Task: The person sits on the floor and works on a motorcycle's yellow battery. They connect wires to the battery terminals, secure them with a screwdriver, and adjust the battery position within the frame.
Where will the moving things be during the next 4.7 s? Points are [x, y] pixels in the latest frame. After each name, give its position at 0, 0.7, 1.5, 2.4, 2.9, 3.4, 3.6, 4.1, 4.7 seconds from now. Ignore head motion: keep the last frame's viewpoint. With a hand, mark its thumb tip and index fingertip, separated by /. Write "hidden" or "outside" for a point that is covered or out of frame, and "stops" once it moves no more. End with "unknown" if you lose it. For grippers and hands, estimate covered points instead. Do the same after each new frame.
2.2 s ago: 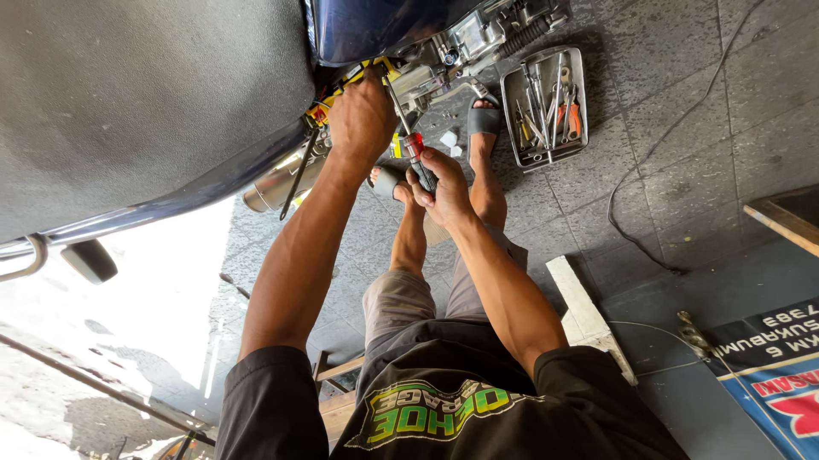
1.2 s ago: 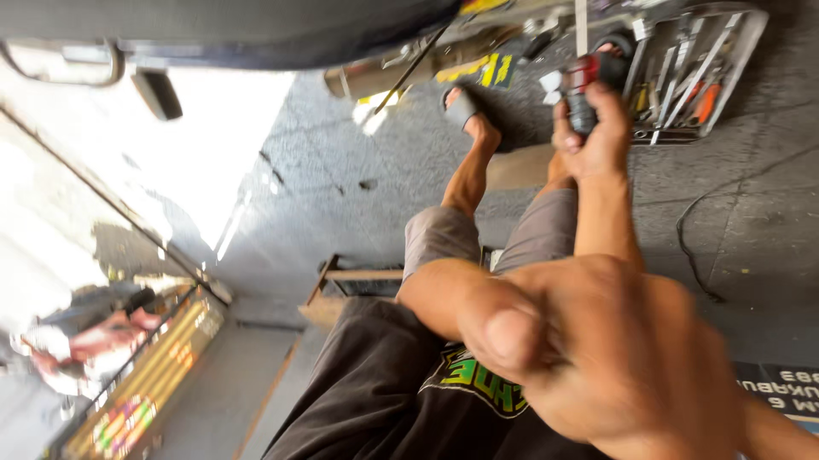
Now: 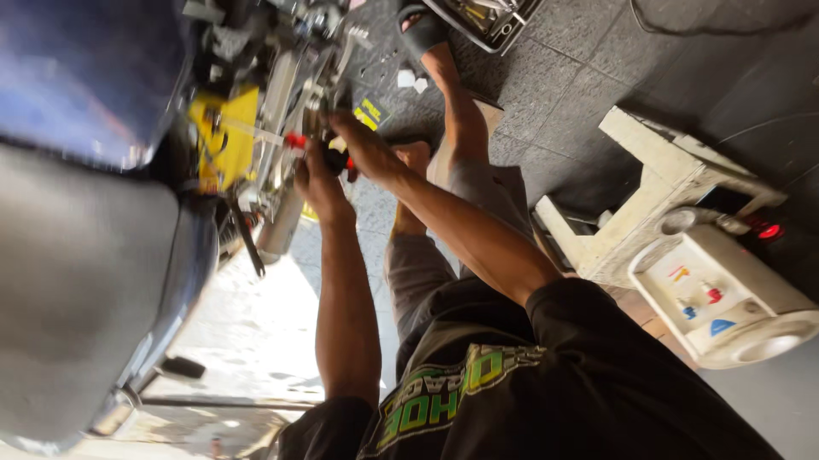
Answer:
red and black handled screwdriver: [289, 139] [238, 218] [239, 206] [310, 80] [292, 57] [297, 65] [310, 71] [308, 85] [318, 78]
small yellow-handled screwdriver: hidden outside hidden [343, 91] [308, 50] [249, 107] hidden hidden hidden
left hand: [307, 147]/[316, 141] [256, 226]/[276, 219] [269, 218]/[276, 212] [315, 80]/[324, 79] [332, 60]/[312, 48] [271, 118]/[264, 123] [267, 138]/[253, 145] [207, 129]/[194, 127] [210, 91]/[196, 82]
right hand: [338, 117]/[322, 115] [457, 2]/outside outside [357, 104]/[334, 90] [315, 76]/[316, 78] [315, 81]/[313, 70] [329, 93]/[325, 76] [346, 110]/[336, 89] [358, 101]/[347, 79]

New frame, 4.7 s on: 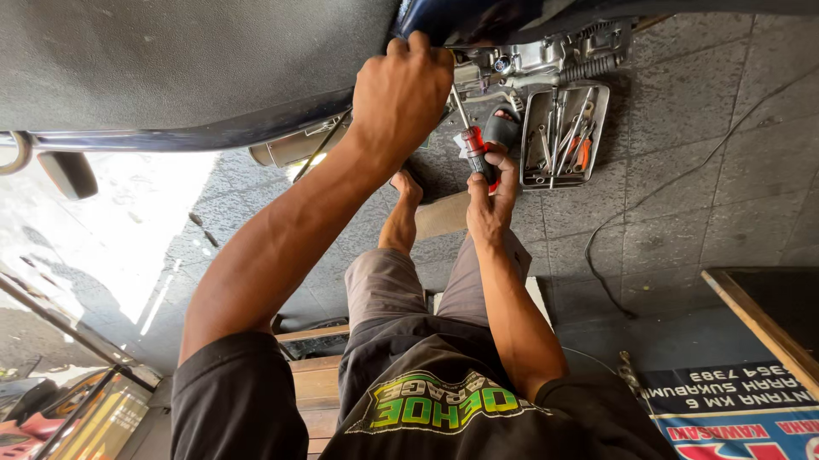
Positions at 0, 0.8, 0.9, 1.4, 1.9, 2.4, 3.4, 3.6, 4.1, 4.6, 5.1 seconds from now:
left hand: [430, 77]/[426, 59] [431, 94]/[424, 84] [429, 91]/[424, 79] [432, 71]/[431, 69] [426, 75]/[425, 68] [423, 82]/[429, 65] [419, 80]/[430, 66] [420, 79]/[431, 67] [417, 79]/[423, 72] [417, 77]/[422, 75] [423, 74]/[421, 76]
right hand: [476, 176]/[487, 159] [482, 163]/[483, 147] [482, 163]/[485, 145] [474, 168]/[485, 147] [482, 162]/[475, 148] [479, 164]/[473, 148] [451, 166]/[459, 148] [467, 162]/[464, 145] [475, 156]/[474, 141] [474, 170]/[472, 153] [479, 168]/[481, 148]

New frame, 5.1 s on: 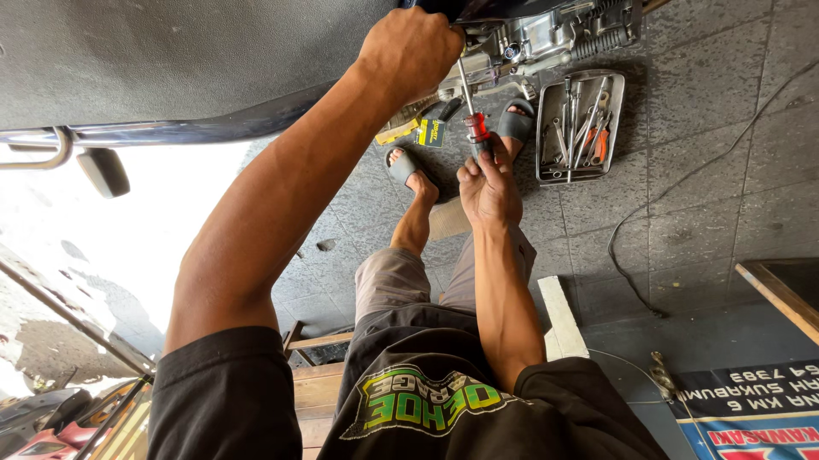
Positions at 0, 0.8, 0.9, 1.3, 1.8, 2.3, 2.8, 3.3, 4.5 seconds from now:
left hand: [435, 50]/[433, 52] [435, 48]/[433, 51] [434, 48]/[433, 52] [437, 48]/[434, 50] [439, 47]/[435, 54] [435, 48]/[431, 52] [425, 53]/[424, 48] [416, 60]/[415, 56] [379, 116]/[374, 110]
right hand: [494, 147]/[495, 129] [507, 147]/[498, 130] [508, 145]/[493, 134] [503, 149]/[496, 134] [503, 150]/[489, 137] [509, 145]/[482, 145] [506, 146]/[482, 147] [497, 135]/[467, 150] [496, 137]/[478, 140]

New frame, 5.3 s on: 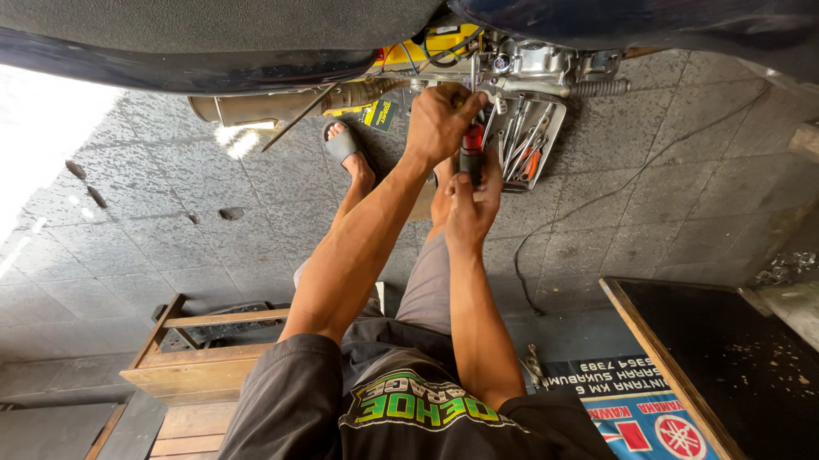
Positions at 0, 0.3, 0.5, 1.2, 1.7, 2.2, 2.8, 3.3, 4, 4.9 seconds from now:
red and black handled screwdriver: [473, 130] [470, 131] [474, 131] [479, 127] [480, 127] [482, 115] [484, 112] [462, 183] [421, 220] [432, 106]
small yellow-handled screwdriver: hidden hidden hidden hidden hidden hidden hidden [402, 185] [412, 220] hidden
left hand: [483, 93]/[475, 107] [486, 83]/[473, 100] [483, 62]/[471, 76] [470, 47]/[471, 52] [444, 51]/[465, 64] [447, 32]/[459, 43] [449, 45]/[458, 58] [386, 145]/[399, 146] [393, 194]/[402, 192] [388, 107]/[383, 111]
right hand: [478, 174]/[472, 157] [478, 171]/[461, 156] [457, 163]/[475, 146] [481, 155]/[469, 139] [469, 140]/[472, 136] [469, 129]/[480, 115] [481, 128]/[475, 121] [462, 191]/[450, 192] [422, 234]/[425, 224] [393, 109]/[395, 95]

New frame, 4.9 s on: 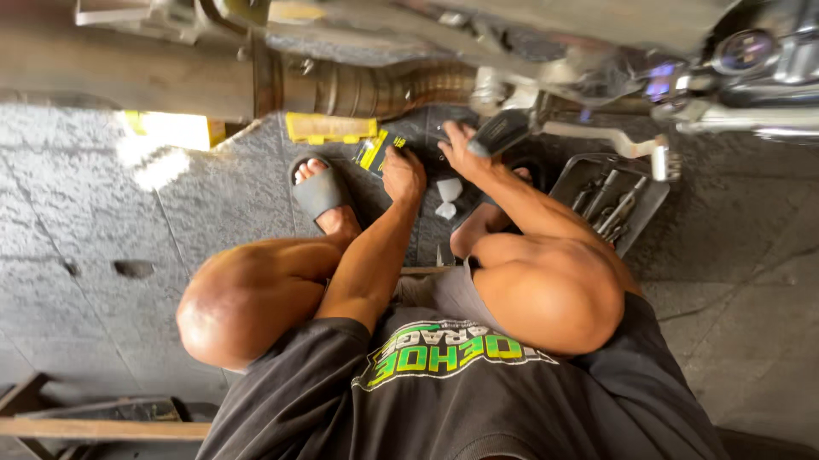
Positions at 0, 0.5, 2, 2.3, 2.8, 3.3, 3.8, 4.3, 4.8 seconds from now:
left hand: [407, 133]/[397, 140] [445, 147]/[444, 141] unknown
right hand: [421, 133]/[429, 109] [460, 133]/[465, 123] unknown

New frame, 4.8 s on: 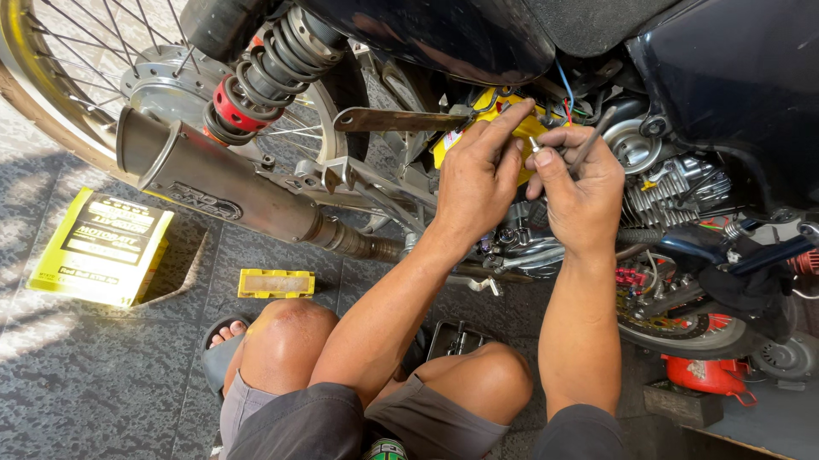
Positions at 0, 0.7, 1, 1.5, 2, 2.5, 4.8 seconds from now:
red and black handled screwdriver: [576, 161] [601, 137] [572, 137] [551, 136] [550, 148] [531, 152] hidden
small silver terminal bolt: [534, 144] [546, 138] [527, 131] [519, 133] [522, 141] hidden hidden
left hand: [516, 142]/[525, 102] [519, 142]/[521, 117] [519, 145]/[518, 118] [518, 154]/[520, 130] [485, 142]/[484, 124] [496, 123]/[506, 108] unknown
right hand: [542, 150]/[546, 139] [560, 139]/[560, 128] [537, 137]/[541, 122] [528, 138]/[532, 118] [529, 147]/[532, 132] [521, 155]/[531, 147] [520, 158]/[523, 154]

